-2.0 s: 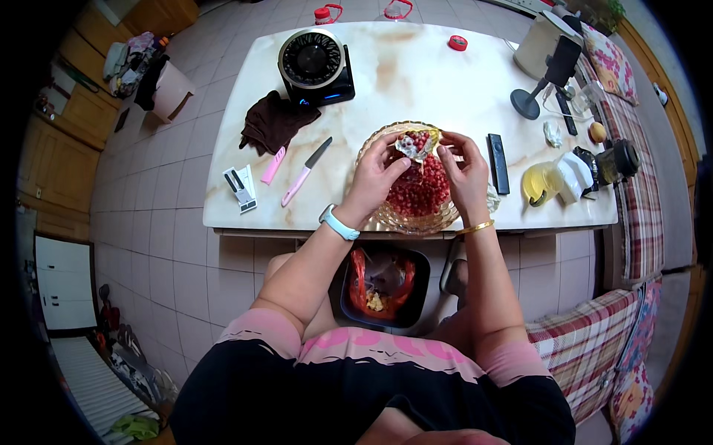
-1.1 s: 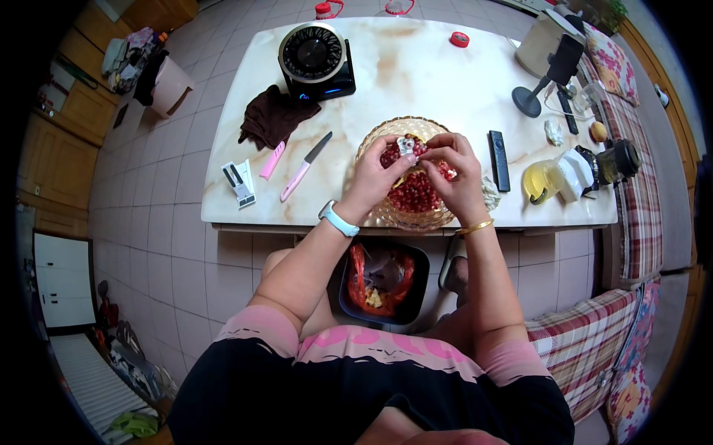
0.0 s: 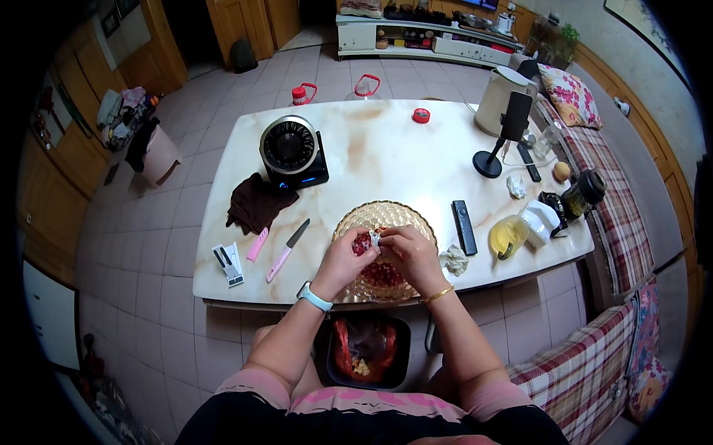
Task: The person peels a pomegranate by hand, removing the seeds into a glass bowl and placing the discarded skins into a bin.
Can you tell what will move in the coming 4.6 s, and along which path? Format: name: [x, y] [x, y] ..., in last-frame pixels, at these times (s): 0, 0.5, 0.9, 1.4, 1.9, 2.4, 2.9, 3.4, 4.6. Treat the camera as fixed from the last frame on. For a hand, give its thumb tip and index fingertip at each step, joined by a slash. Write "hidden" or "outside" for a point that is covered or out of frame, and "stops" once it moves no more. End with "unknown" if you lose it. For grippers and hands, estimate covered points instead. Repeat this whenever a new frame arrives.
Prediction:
pomegranate piece: [367, 243] [367, 242] [360, 229] [369, 238] [374, 242] [370, 239] [372, 244] [373, 241] [373, 235]
left hand: [376, 250]/[367, 233] [377, 247]/[366, 232] [364, 234]/[353, 220] [375, 245]/[369, 227] [377, 250]/[372, 229] [379, 244]/[369, 228] [381, 248]/[372, 233] [379, 246]/[372, 231] [378, 240]/[368, 225]
right hand: [384, 248]/[385, 242] [386, 246]/[387, 240] [413, 233]/[412, 229] [389, 239]/[392, 226] [394, 233]/[392, 229] [394, 233]/[384, 237] [392, 239]/[390, 241] [395, 235]/[392, 236] [399, 233]/[397, 230]

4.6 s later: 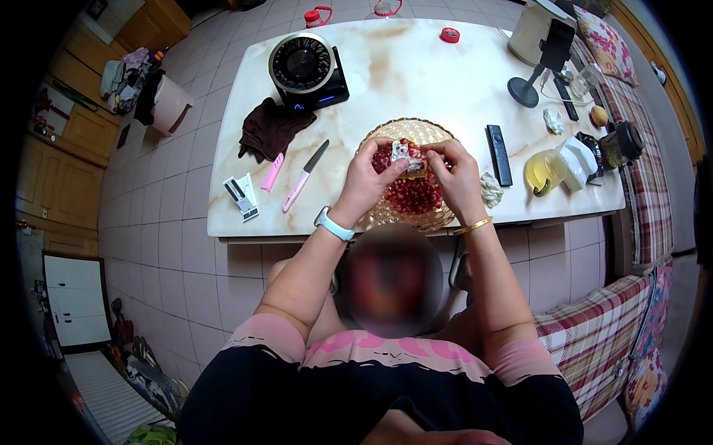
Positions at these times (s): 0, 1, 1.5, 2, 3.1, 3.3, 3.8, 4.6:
pomegranate piece: [400, 157] [399, 164] [399, 162] [401, 164] [407, 176] stops
left hand: [405, 162]/[394, 146] [410, 172]/[397, 149] [411, 172]/[396, 148] [412, 176]/[399, 151] [412, 183]/[410, 161] [411, 179]/[413, 163] [411, 183]/[412, 166] [412, 184]/[408, 171]

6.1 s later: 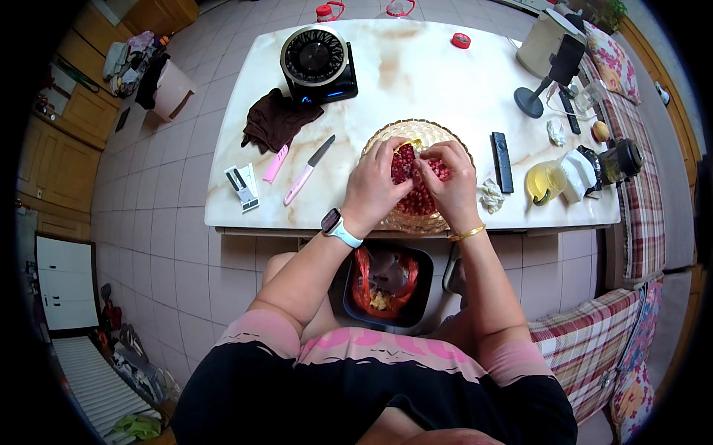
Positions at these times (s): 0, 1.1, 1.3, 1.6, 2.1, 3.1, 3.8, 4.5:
pomegranate piece: [403, 159] [399, 160] [398, 159] [400, 156] [387, 142] [404, 158] [418, 167] [409, 156]
left hand: [409, 179]/[400, 142] [415, 176]/[401, 145] [414, 174]/[399, 144] [414, 171]/[399, 141] [399, 156]/[385, 130] [405, 175]/[398, 143] [421, 169]/[419, 153] [404, 153]/[406, 145]
right hand: [421, 161]/[428, 157] [420, 166]/[427, 155] [425, 161]/[430, 156] [442, 151]/[447, 152] [445, 160]/[444, 160] [432, 167]/[431, 163] [440, 155]/[434, 158] [443, 144]/[437, 142]

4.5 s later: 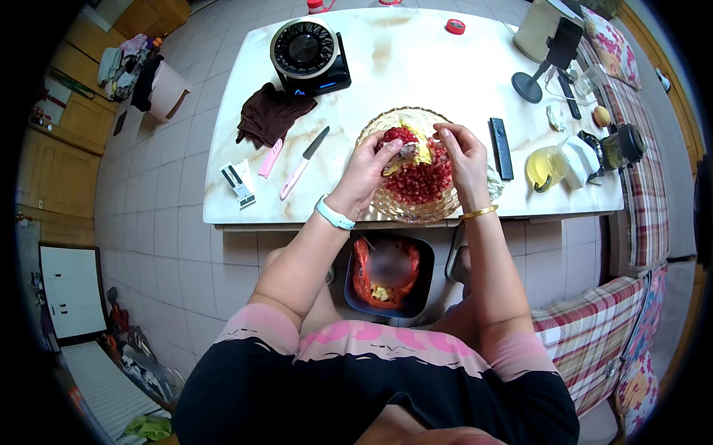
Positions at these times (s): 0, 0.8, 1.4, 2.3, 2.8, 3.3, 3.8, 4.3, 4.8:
pomegranate piece: [404, 145] [400, 142] [382, 127] [393, 137] [403, 143] [401, 143] [402, 145] [401, 144] [389, 133]
left hand: [398, 141]/[401, 133] [394, 139]/[397, 131] [372, 124]/[377, 120] [379, 131]/[385, 127] [406, 156]/[400, 131] [408, 160]/[400, 131] [409, 161]/[399, 132] [406, 158]/[397, 133] [389, 139]/[394, 127]
right hand: [439, 131]/[432, 129] [435, 138]/[431, 135] [436, 149]/[433, 148] [384, 233]/[388, 234] [427, 158]/[429, 145] [426, 159]/[430, 156] [427, 157]/[428, 148] [424, 159]/[428, 156] [398, 214]/[400, 209]

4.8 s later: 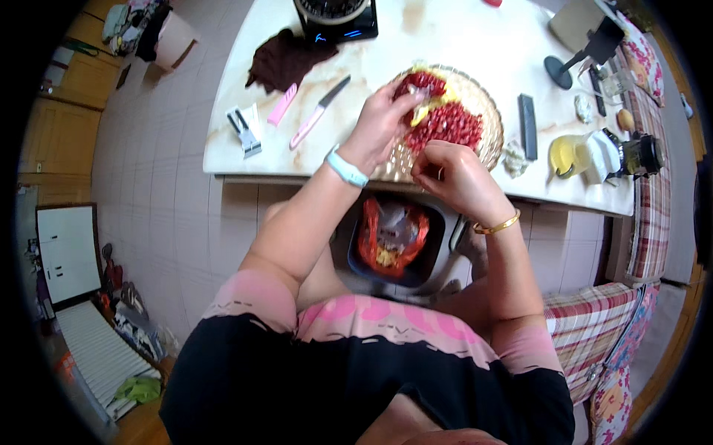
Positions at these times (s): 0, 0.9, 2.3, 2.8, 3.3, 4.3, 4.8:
pomegranate piece: [421, 89] [435, 104] [449, 111] [442, 99] [446, 104] [429, 94] [427, 100]
left hand: [421, 94]/[426, 83] [435, 121]/[426, 89] [445, 127]/[442, 94] [438, 116]/[433, 91] [439, 117]/[432, 95] [432, 107]/[415, 89] [433, 117]/[415, 91]
right hand: [422, 176]/[425, 171] [425, 175]/[425, 173] [471, 106]/[458, 99] [472, 104]/[456, 105] [461, 115]/[457, 108] [458, 107]/[464, 92] [460, 102]/[456, 100]

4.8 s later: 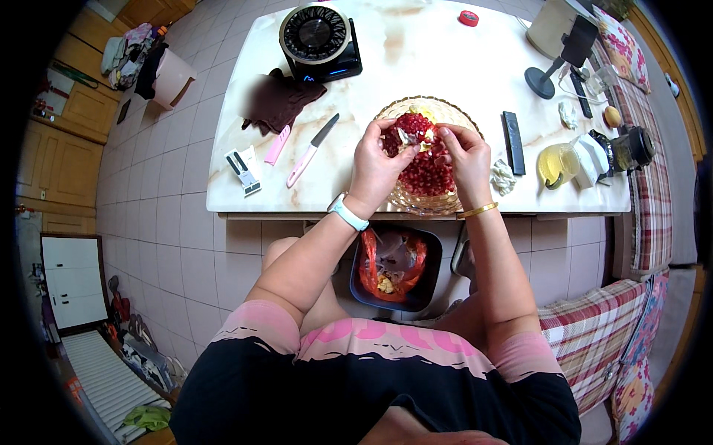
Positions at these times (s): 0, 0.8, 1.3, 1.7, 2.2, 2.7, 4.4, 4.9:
pomegranate piece: [410, 131] [416, 134] [410, 127] [407, 124] [422, 131] [427, 138] [415, 125] [416, 128]
left hand: [416, 147]/[397, 124] [422, 151]/[403, 128] [415, 145]/[398, 123] [414, 140]/[395, 119] [419, 153]/[406, 122] [429, 158]/[417, 126] [424, 141]/[404, 124] [415, 136]/[408, 129]
right hand: [441, 129]/[438, 128] [448, 132]/[441, 130] [455, 132]/[440, 129] [447, 135]/[443, 135] [447, 134]/[449, 134] [452, 134]/[450, 139] [441, 132]/[444, 135] [440, 139]/[443, 123]

